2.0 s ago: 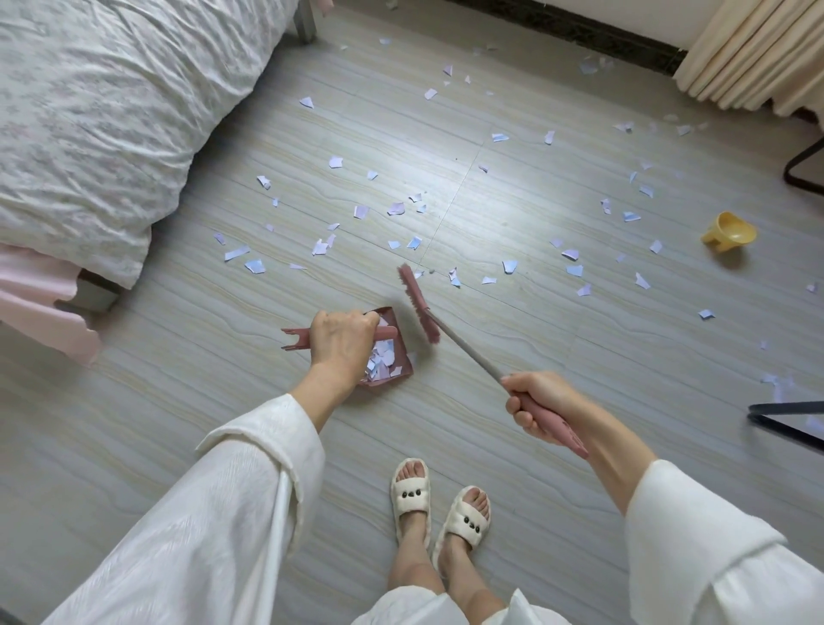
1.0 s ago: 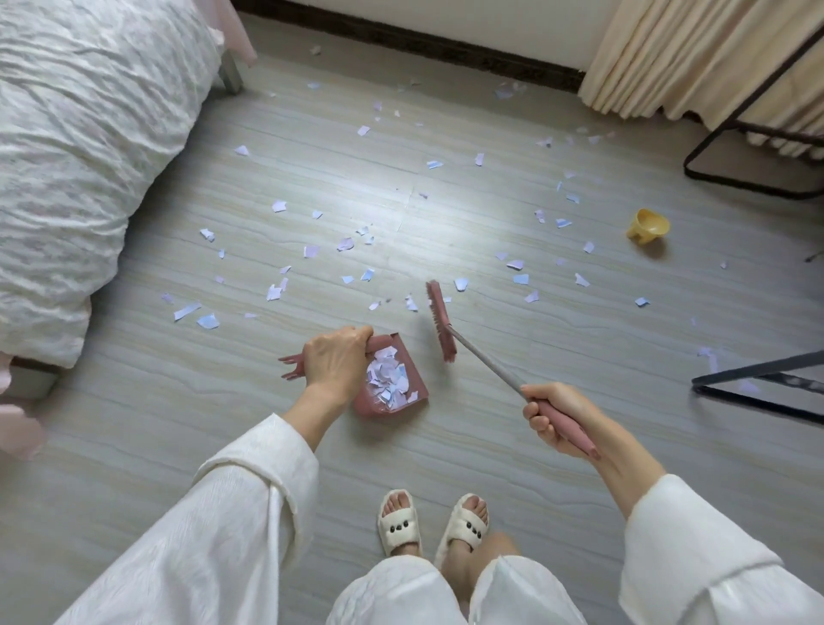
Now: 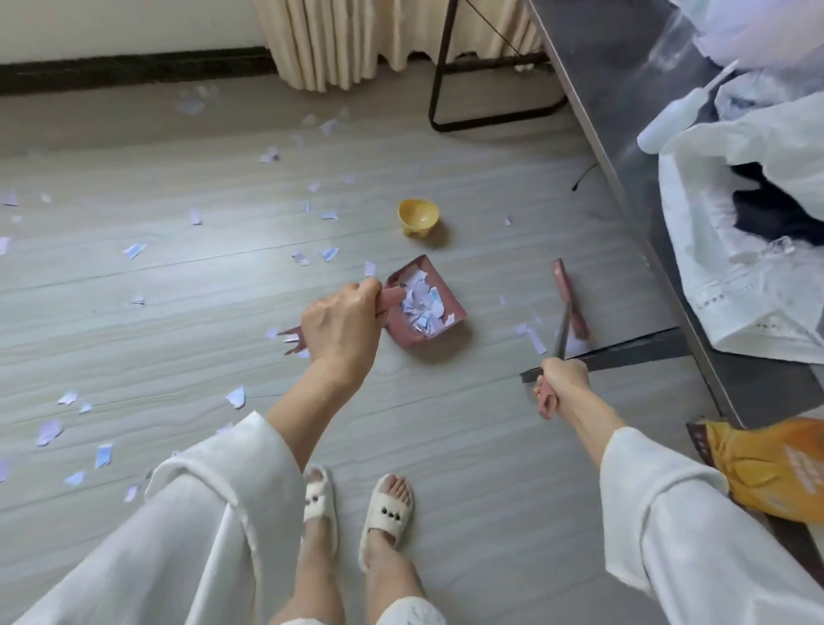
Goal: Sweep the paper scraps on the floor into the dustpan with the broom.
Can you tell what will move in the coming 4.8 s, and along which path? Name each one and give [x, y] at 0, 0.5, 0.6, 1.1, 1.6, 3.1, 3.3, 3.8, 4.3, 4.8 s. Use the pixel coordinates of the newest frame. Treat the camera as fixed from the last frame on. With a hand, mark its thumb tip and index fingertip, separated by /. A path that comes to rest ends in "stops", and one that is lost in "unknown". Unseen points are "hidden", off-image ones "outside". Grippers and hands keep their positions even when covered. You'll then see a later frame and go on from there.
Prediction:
pink broom with gray shaft: [565, 325] [523, 288] [508, 265] [579, 265] [575, 268] [439, 262] [468, 274] [496, 254] [378, 269] [301, 253]
pink long-handled dustpan: [422, 304] [408, 248] [395, 242] [402, 242] [430, 253] [254, 248] [285, 238] [342, 220] [262, 198] [169, 142]
pile of white paper scraps: [424, 305] [409, 248] [396, 241] [400, 243] [427, 254] [250, 250] [287, 239] [344, 221] [267, 195] [171, 139]
left hand: [386, 300]/[363, 316] [373, 220]/[349, 236] [361, 207]/[345, 220] [398, 188]/[381, 200] [438, 199]/[417, 211] [233, 196]/[220, 209] [251, 210]/[221, 224] [297, 185]/[268, 202] [161, 125]/[155, 147] [73, 98]/[74, 111]
right hand: [551, 376]/[544, 373] [533, 327]/[530, 327] [530, 307]/[528, 307] [561, 317]/[555, 318] [576, 306]/[580, 301] [465, 302]/[459, 305] [492, 312]/[488, 314] [524, 303]/[524, 307] [414, 318]/[414, 321] [358, 282]/[357, 283]

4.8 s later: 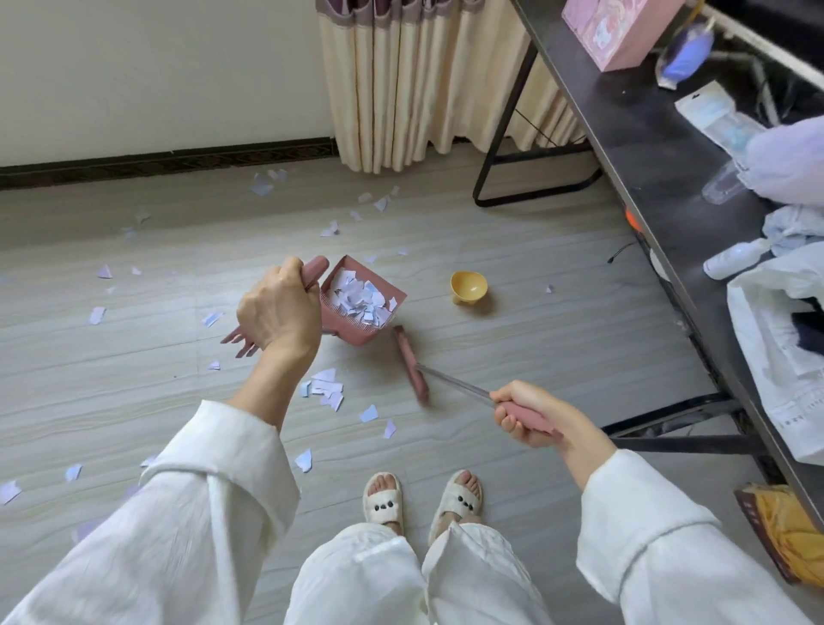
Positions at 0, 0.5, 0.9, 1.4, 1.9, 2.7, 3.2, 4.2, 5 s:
pink broom with gray shaft: [440, 375] [542, 324] [589, 259] [570, 277] [490, 338] [374, 327] [364, 231] [376, 107] [301, 140]
pink long-handled dustpan: [359, 302] [434, 305] [477, 262] [473, 263] [420, 299] [273, 290] [248, 234] [272, 124] [236, 147]
pile of white paper scraps: [360, 299] [436, 303] [479, 260] [473, 262] [422, 296] [275, 287] [250, 231] [272, 122] [235, 143]
left hand: [299, 276]/[295, 282] [374, 262]/[369, 268] [432, 237]/[422, 247] [448, 235]/[438, 243] [393, 275]/[376, 288] [240, 289]/[228, 304] [221, 234]/[211, 250] [253, 130]/[247, 146] [210, 151]/[205, 170]
right hand: [487, 400]/[495, 407] [547, 351]/[544, 346] [586, 294]/[582, 294] [579, 314]/[576, 312] [512, 382]/[511, 381] [399, 356]/[398, 357] [391, 257]/[390, 256] [393, 121]/[391, 122] [341, 146]/[342, 142]

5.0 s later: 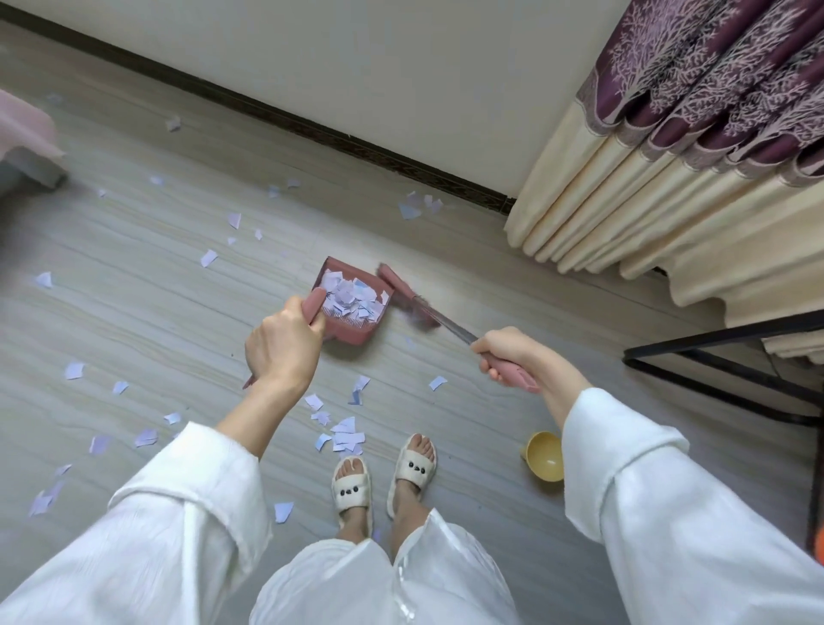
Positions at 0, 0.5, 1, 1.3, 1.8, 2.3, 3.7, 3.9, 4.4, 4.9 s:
pink broom with gray shaft: [435, 316] [413, 326] [273, 459] [288, 471] [381, 530] outside outside outside outside outside
pink long-handled dustpan: [352, 303] [266, 337] [147, 389] [125, 434] [183, 514] outside outside outside outside outside
pile of white paper scraps: [353, 298] [265, 332] [146, 384] [124, 426] [181, 509] outside outside outside outside outside
left hand: [315, 304]/[300, 318] [222, 348]/[212, 369] [107, 411]/[101, 433] [85, 461]/[79, 484] [105, 552]/[99, 578] outside outside outside outside outside
right hand: [479, 348]/[481, 352] [443, 367]/[442, 367] [338, 498]/[342, 498] [344, 524]/[342, 532] [396, 594]/[395, 603] outside outside outside outside outside

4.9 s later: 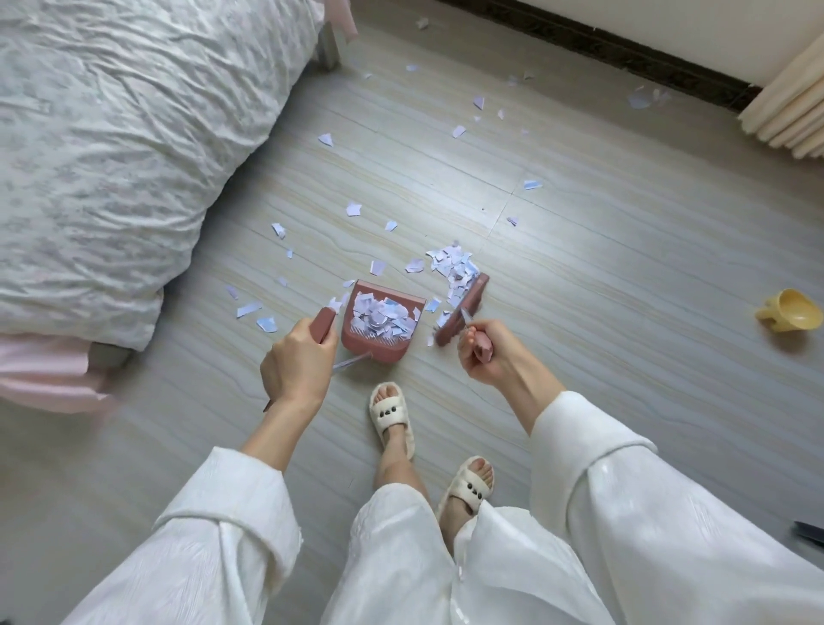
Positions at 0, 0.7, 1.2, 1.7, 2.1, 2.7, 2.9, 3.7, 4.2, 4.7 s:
pink broom with gray shaft: [467, 320] [442, 193] [437, 163] [407, 159] [446, 183] [381, 237] [358, 241] [378, 257] [376, 242] [346, 304]
pink long-handled dustpan: [381, 322] [339, 260] [358, 209] [370, 203] [355, 211] [324, 257] [318, 269] [290, 288] [313, 284] [322, 298]
pile of white paper scraps: [382, 317] [340, 257] [359, 207] [380, 201] [364, 210] [327, 256] [325, 270] [295, 290] [315, 283] [323, 296]
left hand: [329, 319]/[317, 345] [307, 239]/[297, 257] [329, 180]/[318, 191] [351, 174]/[341, 181] [327, 203]/[317, 211] [307, 235]/[287, 249] [300, 240]/[287, 249] [270, 261]/[266, 264] [311, 270]/[294, 275] [299, 284]/[287, 287]
right hand: [463, 329]/[474, 328] [458, 231]/[457, 224] [475, 192]/[476, 187] [477, 175]/[473, 181] [489, 214]/[492, 208] [433, 275]/[438, 270] [431, 268]/[436, 266] [418, 309]/[414, 308] [432, 282]/[433, 283] [402, 334]/[407, 331]

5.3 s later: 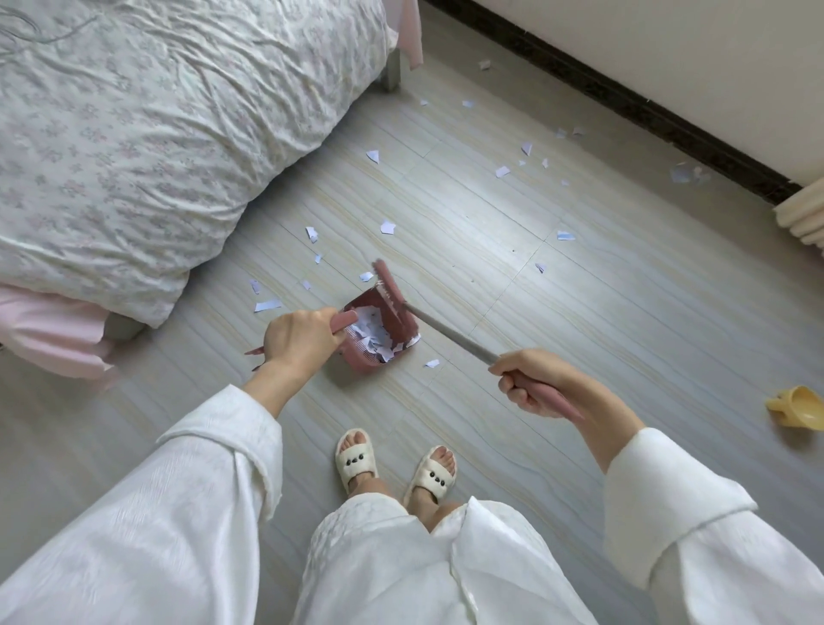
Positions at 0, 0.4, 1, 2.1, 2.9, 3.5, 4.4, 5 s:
pink broom with gray shaft: [434, 323] [452, 349] [392, 340] [173, 318] [268, 213] [255, 212] [347, 196] [292, 155]
pink long-handled dustpan: [376, 330] [354, 359] [340, 362] [141, 356] [166, 266] [153, 225] [227, 202] [217, 193]
pile of white paper scraps: [371, 334] [350, 367] [336, 369] [143, 357] [165, 265] [156, 225] [229, 203] [217, 194]
left hand: [342, 321]/[323, 330] [339, 338]/[321, 338] [328, 334]/[313, 333] [95, 353]/[91, 366] [124, 274]/[117, 292] [125, 233]/[119, 251] [199, 200]/[188, 214] [187, 181]/[175, 195]
right hand: [491, 372]/[499, 372] [483, 401]/[484, 403] [438, 392]/[442, 395] [230, 331]/[229, 331] [308, 220]/[304, 222] [306, 209]/[304, 203] [350, 212]/[350, 209] [294, 168]/[293, 160]

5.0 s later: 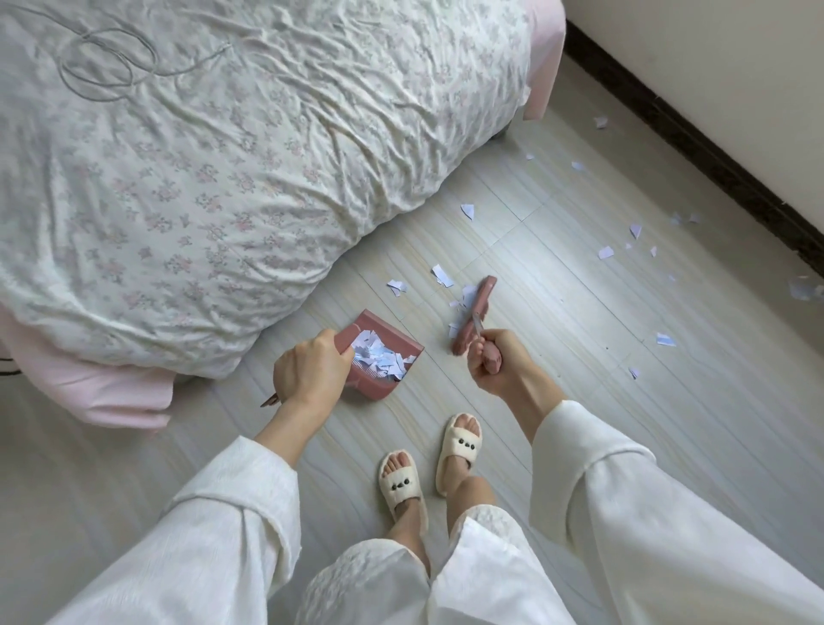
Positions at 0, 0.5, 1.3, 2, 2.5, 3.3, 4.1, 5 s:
pink broom with gray shaft: [478, 325] [483, 229] [435, 212] [430, 236] [469, 251] [791, 284] outside outside
pink long-handled dustpan: [379, 356] [390, 282] [384, 240] [383, 265] [398, 264] [658, 244] [811, 178] outside
pile of white paper scraps: [379, 357] [389, 282] [383, 243] [381, 266] [396, 266] [656, 244] [810, 179] outside
left hand: [347, 339]/[329, 351] [352, 253]/[338, 254] [349, 218]/[340, 225] [357, 231]/[347, 240] [378, 235]/[365, 241] [637, 211]/[616, 219] [768, 142]/[752, 149] outside
right hand: [474, 337]/[481, 337] [509, 259]/[510, 257] [511, 240]/[510, 245] [502, 273]/[512, 273] [507, 298]/[511, 299] [786, 338]/[796, 338] [821, 282]/outside outside

